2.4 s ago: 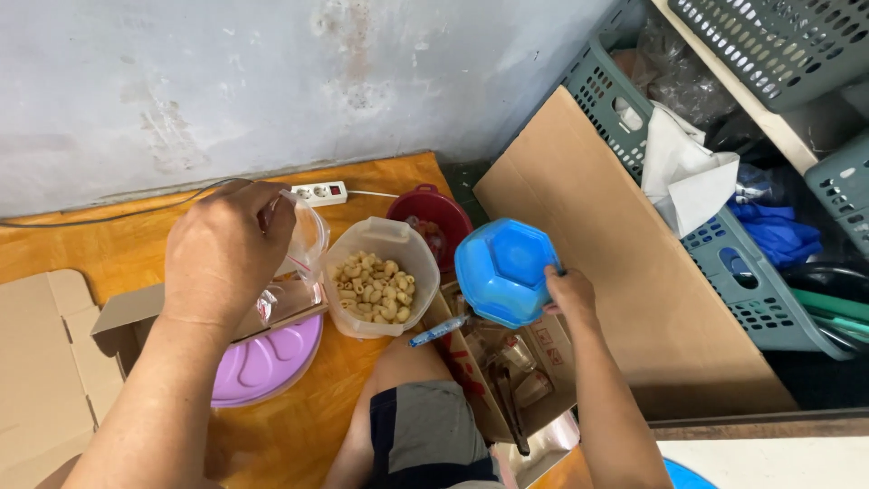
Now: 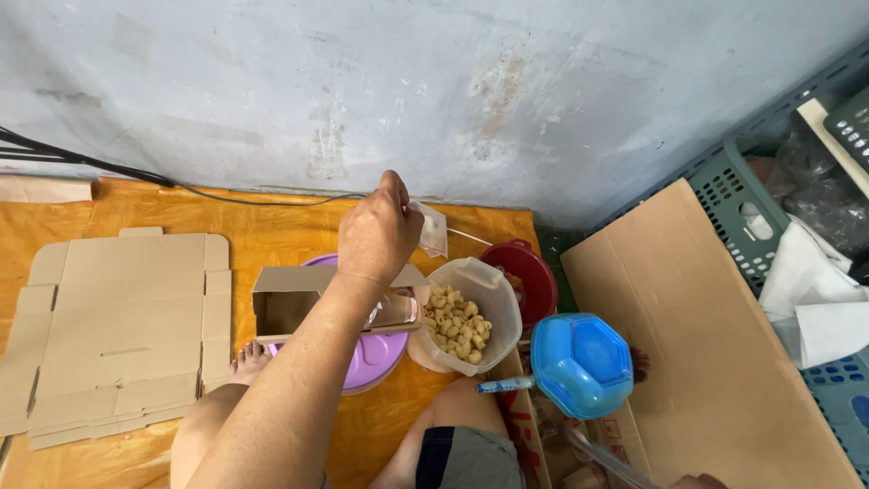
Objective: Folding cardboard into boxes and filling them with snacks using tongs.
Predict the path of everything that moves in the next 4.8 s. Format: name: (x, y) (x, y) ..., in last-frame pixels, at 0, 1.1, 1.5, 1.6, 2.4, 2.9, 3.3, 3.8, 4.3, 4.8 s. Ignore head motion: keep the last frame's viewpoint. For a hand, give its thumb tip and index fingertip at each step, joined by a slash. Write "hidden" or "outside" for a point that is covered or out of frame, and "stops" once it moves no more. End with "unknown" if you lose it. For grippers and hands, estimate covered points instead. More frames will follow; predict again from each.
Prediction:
metal tongs: (614, 463) (514, 268) (488, 293) (488, 290) (500, 300) (531, 313) (537, 319) (542, 327) (552, 338) (562, 355)
small clear plastic bag: (429, 228) (491, 235) (466, 246) (462, 245) (455, 235) (458, 244) (481, 284) (486, 282) (490, 285) (491, 302)
left hand: (406, 215)/(398, 205) (502, 279)/(482, 249) (438, 184)/(449, 174) (411, 173)/(439, 161) (425, 175)/(453, 174) (461, 211)/(427, 155) (460, 254)/(497, 219) (474, 324)/(513, 236) (465, 305)/(489, 256) (465, 300)/(485, 275)
right hand: (678, 484)/(671, 465) (530, 338)/(533, 315) (519, 360)/(532, 330) (520, 360)/(531, 331) (528, 371)/(538, 338) (564, 370)/(575, 338) (570, 373)/(577, 341) (578, 375)/(579, 342) (586, 386)/(586, 350) (599, 404)/(596, 365)

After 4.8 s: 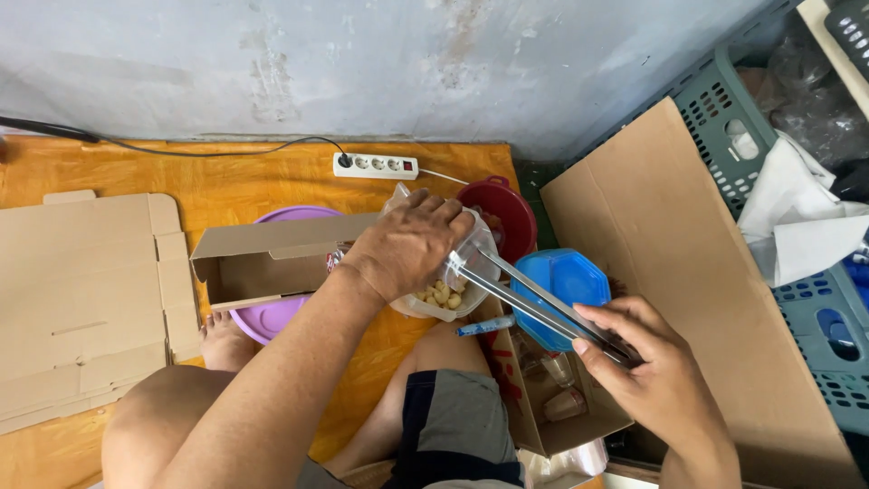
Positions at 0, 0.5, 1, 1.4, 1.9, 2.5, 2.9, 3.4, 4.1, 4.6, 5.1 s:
metal tongs: (542, 306) (570, 315) (554, 313) (545, 318) (551, 309) (589, 292) (477, 300) (462, 297) (529, 285) (544, 308) (536, 281)
small clear plastic bag: (464, 250) (470, 252) (480, 252) (474, 250) (473, 246) (455, 232) (459, 232) (459, 237) (454, 226) (456, 230) (443, 206)
left hand: (435, 249)/(456, 220) (443, 275)/(465, 225) (472, 261)/(467, 236) (487, 264)/(473, 242) (458, 250)/(460, 240) (424, 218)/(426, 206) (436, 219)/(428, 214) (435, 215)/(427, 216) (416, 221)/(417, 214) (419, 227)/(419, 222) (407, 189)/(405, 192)
right hand: (581, 353)/(579, 313) (617, 374)/(611, 328) (593, 370)/(596, 331) (582, 367)/(582, 329) (597, 363)/(596, 325) (644, 362)/(650, 322) (507, 332)/(513, 312) (481, 323)/(486, 307) (557, 330)/(562, 308) (604, 376)/(601, 337) (568, 335)/(576, 307)

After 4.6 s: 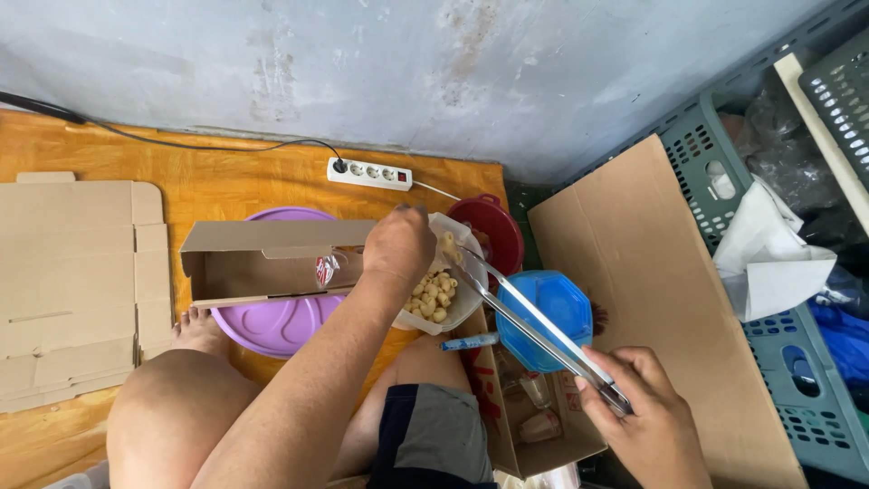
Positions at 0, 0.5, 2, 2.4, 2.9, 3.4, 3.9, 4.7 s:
metal tongs: (534, 323) (526, 297) (541, 302) (525, 306) (470, 299) (448, 289) (455, 286) (455, 284)
small clear plastic bag: (452, 242) (442, 217) (448, 233) stops
left hand: (416, 235)/(416, 231) (409, 198)/(406, 200) (413, 220)/(412, 216) (415, 223)/(413, 219) (412, 213)/(410, 211) (420, 217)/(418, 211) stops
right hand: (588, 393)/(588, 355) (555, 352)/(563, 325) (573, 368)/(585, 336) (565, 374)/(574, 338) (497, 332)/(504, 315) (465, 313)/(470, 302) (471, 310)/(479, 298) (469, 306)/(479, 298)

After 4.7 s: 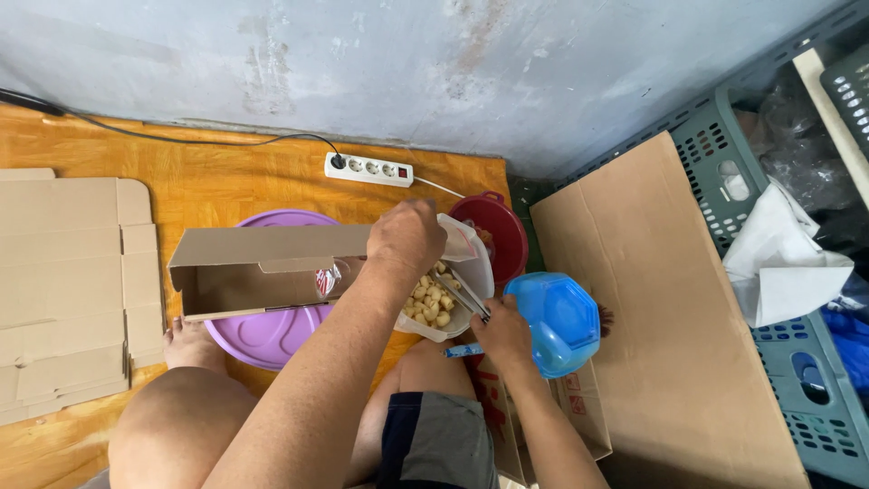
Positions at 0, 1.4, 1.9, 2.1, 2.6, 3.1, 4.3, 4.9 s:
metal tongs: (463, 292) (476, 299) (476, 296) (474, 294) (490, 307) (495, 315) (479, 309) (487, 310)
right hand: (478, 316)/(488, 306) (491, 328)/(496, 315) (497, 328)/(503, 309) (492, 320)/(500, 307) (507, 334)/(511, 322) (521, 346)/(523, 325) (497, 332)/(508, 322) (509, 343)/(518, 328)

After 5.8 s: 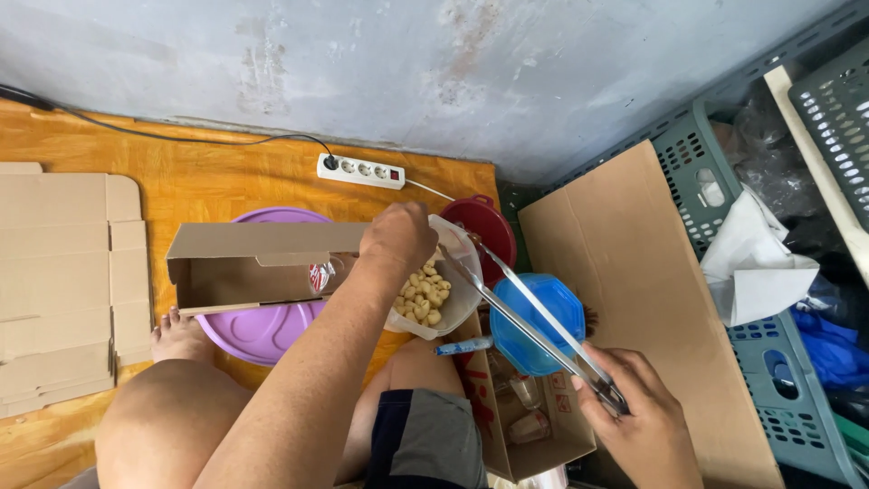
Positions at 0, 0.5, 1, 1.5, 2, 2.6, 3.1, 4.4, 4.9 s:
metal tongs: (530, 319) (481, 315) (459, 313) (499, 305) (527, 308) (514, 308) (455, 305) (512, 299) (525, 304)
small clear plastic bag: (451, 242) (446, 232) (447, 235) (448, 232) (443, 231) (446, 213) (449, 224) (449, 229) (444, 230)
left hand: (417, 232)/(413, 228) (419, 220)/(415, 216) (420, 224)/(415, 216) (412, 223)/(411, 220) (415, 224)/(410, 220) (416, 205)/(412, 203) (421, 212)/(417, 213) (412, 219)/(410, 219) (413, 220)/(410, 218)
right hand: (582, 391)/(587, 348) (515, 349)/(521, 333) (482, 341)/(487, 328) (526, 348)/(531, 330) (569, 382)/(577, 341) (546, 360)/(554, 333) (473, 336)/(478, 317) (534, 346)/(541, 323) (562, 374)/(574, 340)

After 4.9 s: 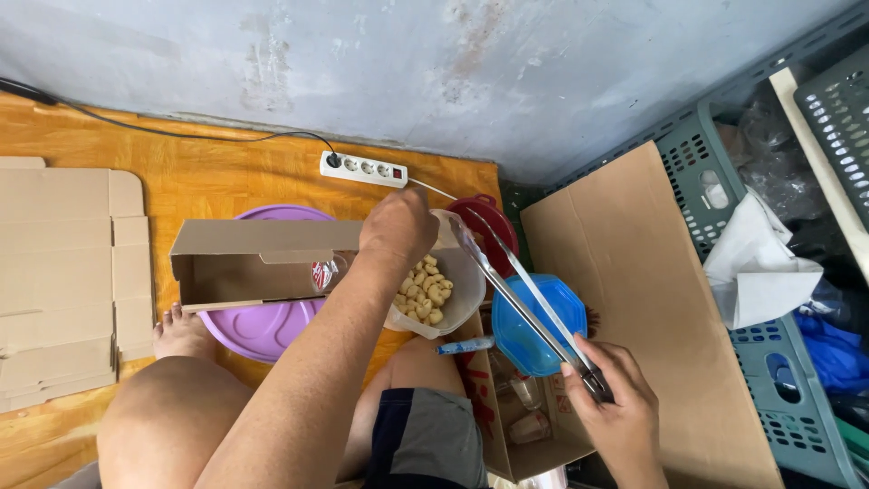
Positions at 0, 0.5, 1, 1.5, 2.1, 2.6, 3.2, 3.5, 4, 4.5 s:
metal tongs: (530, 303) (487, 313) (438, 290) (480, 301) (540, 316) (548, 291) (445, 292) (451, 295) (495, 296) (534, 312)
right hand: (567, 373)/(579, 339) (512, 348)/(514, 320) (462, 316)/(460, 299) (501, 336)/(503, 313) (582, 384)/(588, 342) (575, 353)/(590, 327) (463, 316)/(470, 300) (468, 319)/(471, 304) (517, 334)/(522, 314) (574, 385)/(583, 347)

